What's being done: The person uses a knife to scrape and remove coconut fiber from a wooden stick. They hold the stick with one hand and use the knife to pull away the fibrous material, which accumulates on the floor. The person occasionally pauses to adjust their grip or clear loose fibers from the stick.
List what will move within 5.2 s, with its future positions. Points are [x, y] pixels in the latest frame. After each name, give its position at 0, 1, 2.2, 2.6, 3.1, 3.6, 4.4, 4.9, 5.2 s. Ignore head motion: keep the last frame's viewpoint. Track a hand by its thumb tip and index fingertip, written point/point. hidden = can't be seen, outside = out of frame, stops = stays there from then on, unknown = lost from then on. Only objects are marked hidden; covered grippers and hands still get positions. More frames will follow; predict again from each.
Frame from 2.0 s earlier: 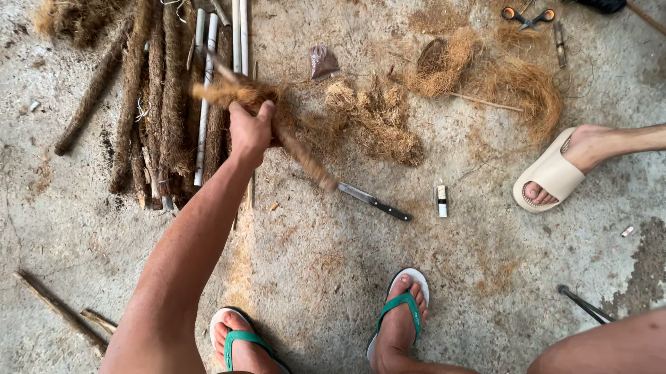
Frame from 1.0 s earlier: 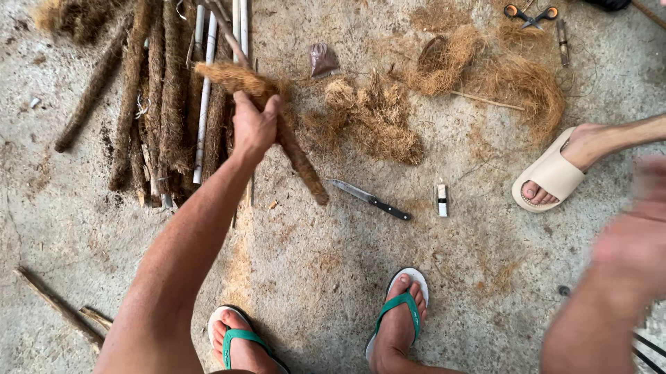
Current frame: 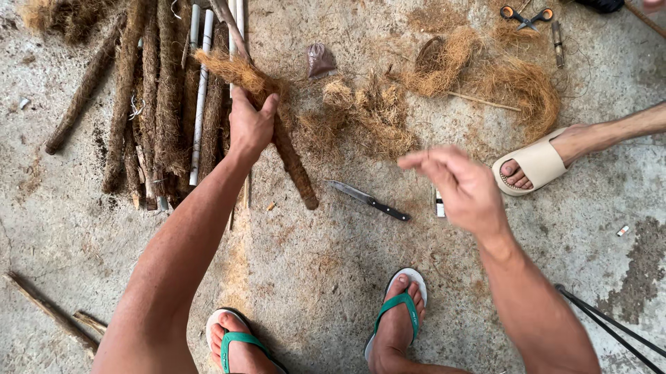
fiber-wrapped wooden stick: [265, 108] [329, 118] [343, 144] [349, 135] [353, 129] [355, 126] [328, 112] [299, 88] [273, 78]
large clump of coconut fiber: [245, 76] [320, 89] [371, 117] [374, 123] [378, 127] [381, 130] [371, 127] [361, 118] [382, 123]
left hand: [273, 97]/[253, 95] [326, 127]/[328, 129] [346, 152]/[331, 144] [347, 155]/[344, 153] [344, 146]/[348, 150] [342, 136]/[352, 145] [332, 122]/[331, 126] [301, 93]/[310, 102] [271, 81]/[285, 88]
right hand: [428, 165]/[413, 168] [398, 143]/[411, 136] [361, 138]/[363, 128] [354, 147]/[345, 152] [360, 145]/[354, 155] [371, 141]/[365, 145] [368, 149]/[367, 158] [389, 151]/[386, 153] [419, 150]/[418, 150]

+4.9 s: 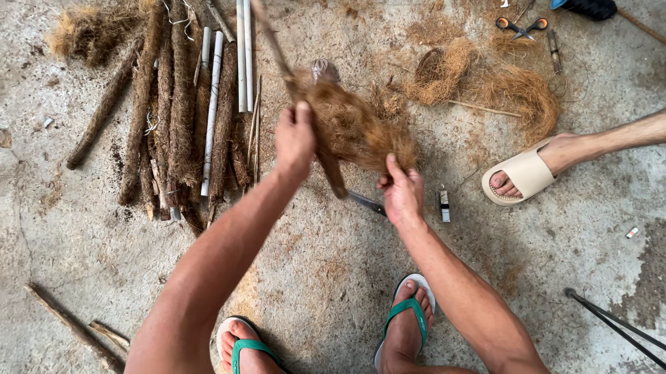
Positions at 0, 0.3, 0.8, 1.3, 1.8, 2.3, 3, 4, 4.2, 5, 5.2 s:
fiber-wrapped wooden stick: [302, 104] [277, 95] [277, 100] [313, 106] [294, 111] [254, 100] [372, 152] [361, 139] [368, 139] [261, 101] [276, 109]
large clump of coconut fiber: [359, 130] [382, 134] [413, 137] stops
small tuft of coconut fiber: hidden [300, 64] [298, 62] [329, 59] [282, 60] [227, 47] [388, 123] [390, 144] [400, 142] [365, 218] [387, 195]
left hand: [303, 109]/[312, 117] [275, 98]/[289, 105] [276, 107]/[289, 116] [306, 113]/[315, 114] [286, 105]/[300, 111] [248, 97]/[266, 99] [349, 158]/[363, 162] [350, 147]/[356, 156] [359, 158]/[362, 155] [256, 92]/[270, 99] [269, 102]/[279, 106]
right hand: [391, 162]/[387, 164] [421, 160]/[421, 160] [438, 161]/[446, 154] [352, 194]/[350, 190] [348, 220]/[350, 214] [371, 209]/[371, 215] [369, 161]/[384, 134] [381, 164]/[383, 153] [371, 164]/[366, 163] [350, 238]/[349, 234] [368, 217]/[371, 214]

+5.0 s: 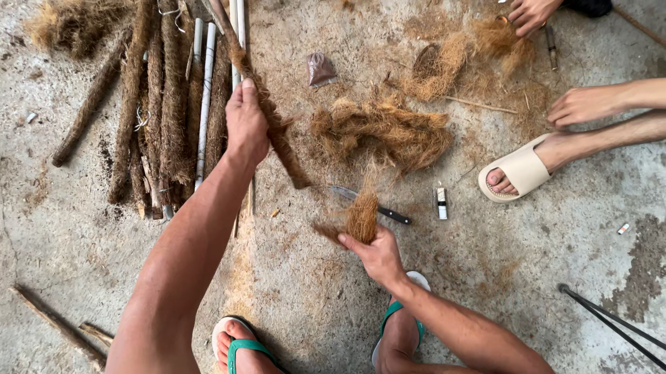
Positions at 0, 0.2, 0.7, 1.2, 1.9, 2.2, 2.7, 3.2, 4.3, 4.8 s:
fiber-wrapped wooden stick: [256, 91] [272, 101] [345, 116] [327, 106] [294, 104] [333, 112] [367, 115] [382, 122] [395, 123] [383, 122]
small tuft of coconut fiber: [361, 213] [383, 190] [404, 137] [404, 137] [404, 137] [404, 137] [404, 137] hidden hidden hidden
left hand: [251, 83]/[265, 90] [265, 93]/[275, 98] [344, 132]/[347, 117] [330, 112]/[337, 104] [290, 99]/[297, 85] [323, 111]/[332, 97] [366, 171]/[367, 162] [369, 177]/[370, 175] [365, 165]/[367, 169] [373, 162]/[364, 155]
right hand: [345, 232]/[345, 229] [363, 212]/[366, 209] [343, 193]/[357, 158] [334, 219]/[332, 216] [363, 199]/[367, 191] [356, 190]/[361, 165] [365, 185]/[361, 177] [381, 165]/[383, 155] [396, 152]/[386, 137] [383, 154]/[385, 146]

